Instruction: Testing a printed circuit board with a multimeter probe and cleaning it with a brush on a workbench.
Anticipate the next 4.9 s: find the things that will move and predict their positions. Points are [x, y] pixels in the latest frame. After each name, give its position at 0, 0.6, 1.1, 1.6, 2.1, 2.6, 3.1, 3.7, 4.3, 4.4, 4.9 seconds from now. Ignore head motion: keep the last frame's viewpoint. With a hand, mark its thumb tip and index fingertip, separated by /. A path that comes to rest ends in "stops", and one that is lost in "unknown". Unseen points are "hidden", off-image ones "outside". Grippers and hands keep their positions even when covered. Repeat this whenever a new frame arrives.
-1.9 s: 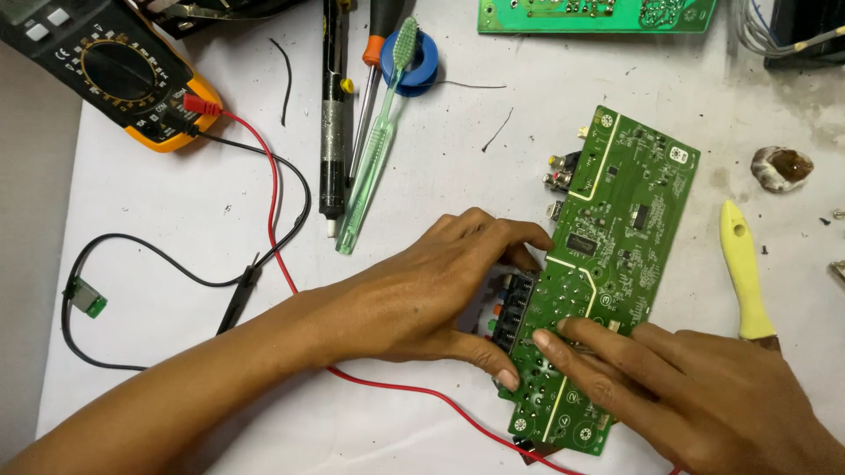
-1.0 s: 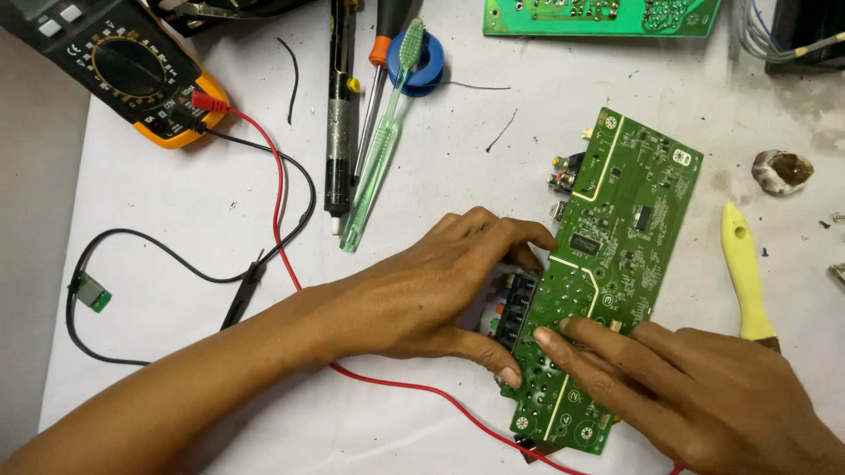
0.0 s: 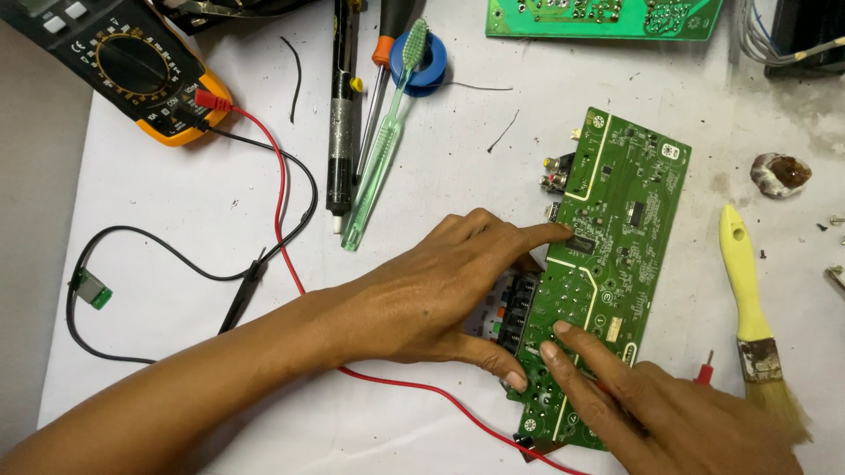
long green circuit board with connectors: [601, 280] [602, 281] [602, 283] [602, 280] [598, 282] [575, 259] stops
small red-handled metal tool: [594, 384] [578, 384] [571, 383] [577, 385] [582, 386] [629, 419] stops
left hand: [525, 393]/[570, 239] [527, 392]/[569, 237] [526, 393]/[571, 239] [529, 391]/[570, 239] [536, 403]/[566, 239] [578, 398]/[548, 233] stops
right hand: [577, 453]/[552, 351] [533, 446]/[549, 341] [584, 417]/[543, 341] [582, 424]/[550, 346] outside/[545, 349] [622, 440]/[576, 362] [595, 448]/[576, 355] outside/[564, 360] outside/[572, 358] outside/[576, 356] [564, 471]/[581, 359]

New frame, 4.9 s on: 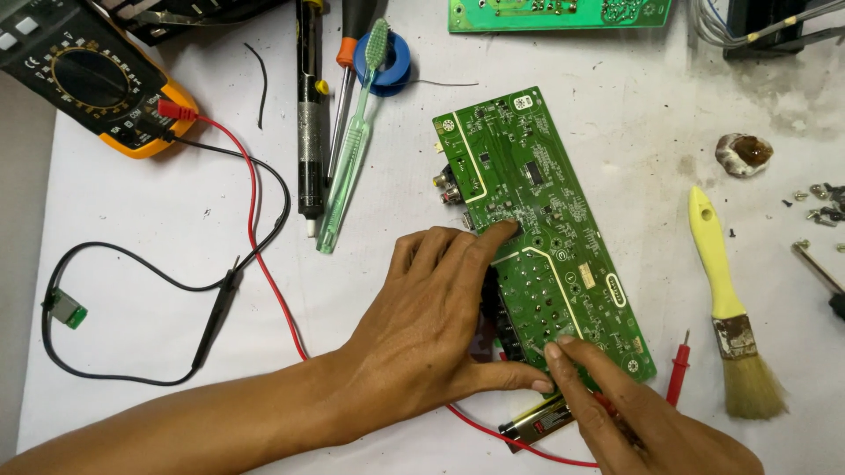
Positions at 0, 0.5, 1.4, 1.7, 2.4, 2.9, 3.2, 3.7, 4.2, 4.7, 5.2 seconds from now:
long green circuit board with connectors: [540, 248] [540, 247] [537, 248] [538, 247] [566, 257] [555, 251] stops
small red-handled metal tool: [602, 401] [603, 400] [597, 399] [598, 399] [618, 380] [588, 346] [582, 336] [582, 331] [582, 333] [576, 338] [574, 337]
left hand: [551, 386]/[512, 229] [551, 387]/[512, 227] [549, 389]/[512, 227] [551, 392]/[513, 227] [503, 366]/[537, 216] stops
right hand: [545, 459]/[556, 346] [551, 462]/[557, 353] outside/[550, 343] outside/[549, 341] [596, 438]/[555, 347] outside/[530, 322] [557, 441]/[517, 316] [586, 379]/[525, 324] [588, 370]/[523, 320] [582, 394]/[523, 320] [583, 367]/[520, 319]

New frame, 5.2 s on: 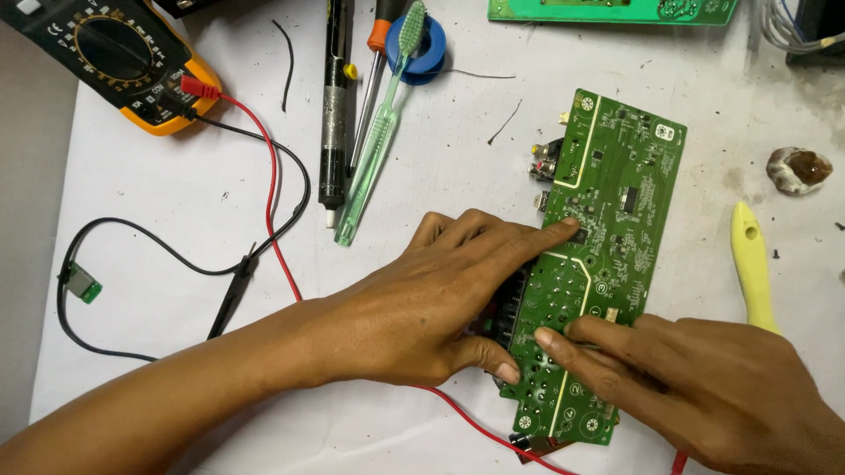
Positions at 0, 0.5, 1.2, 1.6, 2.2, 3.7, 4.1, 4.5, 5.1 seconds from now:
small red-handled metal tool: [605, 358] [601, 357] [618, 355] [624, 368] [601, 381] [613, 381] [635, 378] [646, 383] [677, 366]
left hand: [524, 383]/[572, 228] [521, 382]/[570, 228] [523, 382]/[571, 228] [524, 384]/[573, 228] [520, 383]/[570, 228] [525, 384]/[575, 229] [530, 388]/[573, 231] [532, 385]/[573, 228] [554, 390]/[576, 226]
right hand: [612, 389]/[548, 333] [596, 398]/[540, 332] [616, 386]/[557, 341] outside/[559, 344] [587, 465]/[558, 348] [626, 401]/[559, 350] [636, 401]/[589, 349] [633, 398]/[584, 351] [661, 374]/[619, 329]

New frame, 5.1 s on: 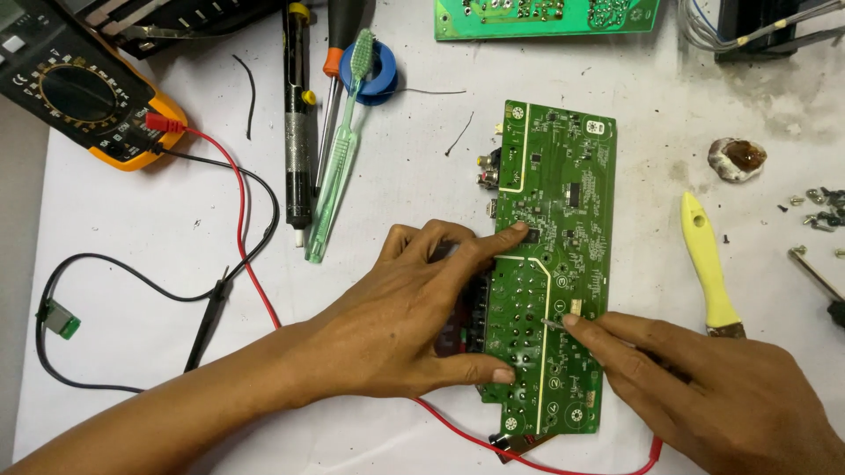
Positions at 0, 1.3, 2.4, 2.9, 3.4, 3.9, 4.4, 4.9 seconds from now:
small red-handled metal tool: [634, 352] [603, 363] [608, 373] [618, 363] [613, 364] [609, 348] [622, 341] [622, 338]
left hand: [512, 384]/[523, 227] [514, 386]/[495, 192] [515, 384]/[499, 192] stops
right hand: [622, 362]/[578, 321] outside/[561, 325] [619, 400]/[562, 331] [604, 360]/[566, 327] [556, 461]/[566, 317] [631, 358]/[562, 312] [632, 343]/[562, 320] [638, 343]/[571, 317]

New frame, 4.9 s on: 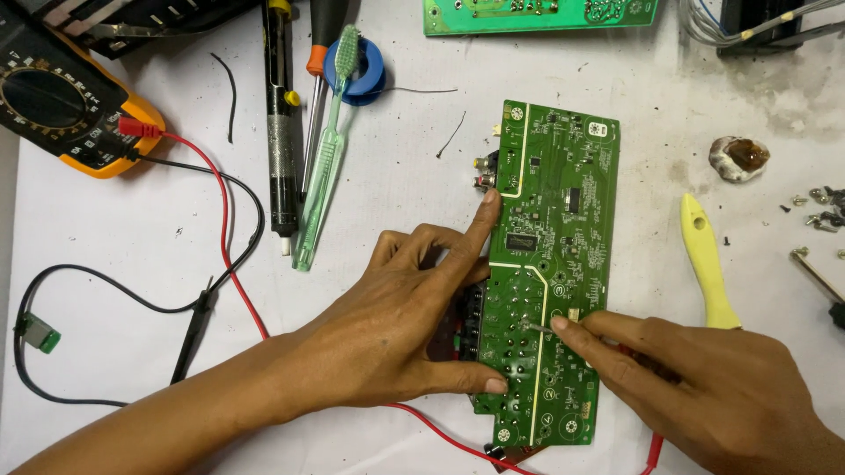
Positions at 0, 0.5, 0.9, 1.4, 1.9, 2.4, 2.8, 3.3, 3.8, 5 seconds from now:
small red-handled metal tool: [618, 348] [611, 358] [608, 363] [625, 350] [607, 356] [609, 350] [598, 346] [591, 348] [585, 343] [583, 342]
left hand: [507, 394]/[494, 199] [507, 394]/[493, 200] [507, 396]/[493, 198] [509, 388]/[495, 194] [511, 387]/[497, 195] [511, 387]/[496, 195] [511, 387]/[494, 194] [507, 388]/[494, 197] [505, 386]/[491, 199] [489, 376]/[508, 209]
right hand: [634, 353]/[565, 327] [591, 453]/[563, 324] outside/[561, 330] outside/[574, 322] outside/[563, 327] [598, 423]/[565, 325] outside/[552, 323] outside/[548, 317] outside/[544, 317] outside/[532, 320]

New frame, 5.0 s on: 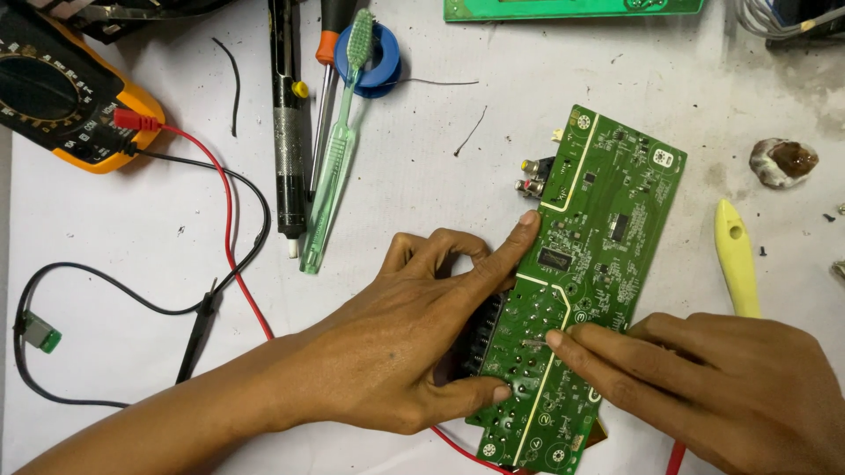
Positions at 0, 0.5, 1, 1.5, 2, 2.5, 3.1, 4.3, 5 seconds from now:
small red-handled metal tool: [611, 362] [624, 355] [608, 370] [607, 376] [612, 381] [602, 389] [609, 387] [637, 360] [642, 364]
right hand: outside/[555, 335] [661, 364]/[572, 333] outside/[550, 346] outside/[556, 348] outside/[564, 346] [593, 430]/[563, 350] outside/[555, 348] [673, 373]/[635, 320] [629, 377]/[600, 337]

